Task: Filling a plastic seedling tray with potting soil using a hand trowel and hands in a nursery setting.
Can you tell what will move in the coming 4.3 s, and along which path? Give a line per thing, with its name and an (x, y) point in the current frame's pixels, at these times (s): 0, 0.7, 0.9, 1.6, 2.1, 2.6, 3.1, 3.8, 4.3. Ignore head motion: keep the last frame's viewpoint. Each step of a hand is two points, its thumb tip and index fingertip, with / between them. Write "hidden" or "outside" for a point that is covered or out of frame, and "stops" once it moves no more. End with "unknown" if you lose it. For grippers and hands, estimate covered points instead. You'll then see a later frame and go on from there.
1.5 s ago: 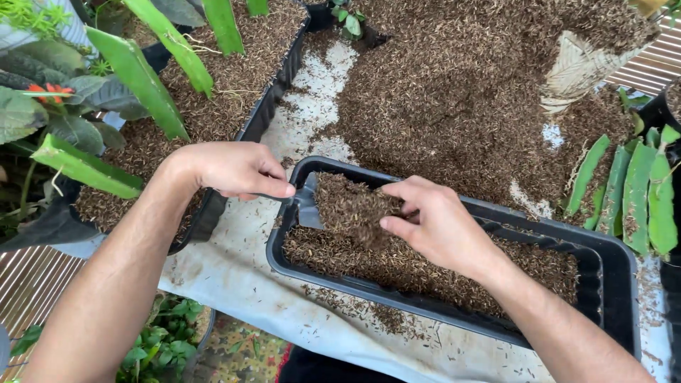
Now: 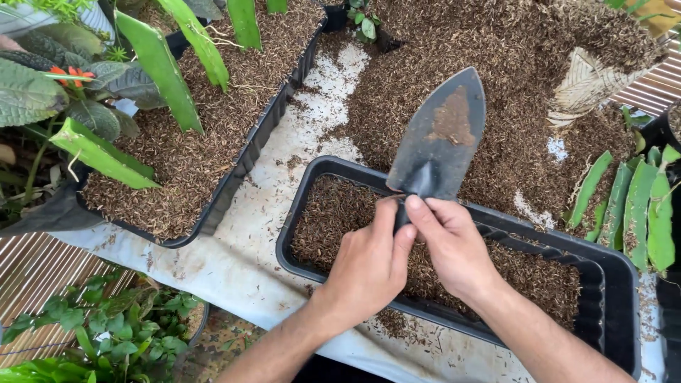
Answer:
dark metal hand trowel: (431, 157) (370, 227) (376, 221) (381, 207) (377, 212) (375, 228) (371, 241) (363, 265) (407, 210)
left hand: (412, 229)/(402, 207) (282, 208)/(284, 178) (284, 209)/(286, 179) (288, 208)/(289, 179) (286, 208)/(287, 179) stops
right hand: (409, 202)/(410, 232) (398, 241)/(403, 245) (398, 234)/(411, 235) (398, 222)/(412, 221) (396, 223)/(410, 229) (393, 240)/(408, 243) (389, 253)/(404, 256) (380, 276)/(395, 279) (449, 230)/(440, 219)

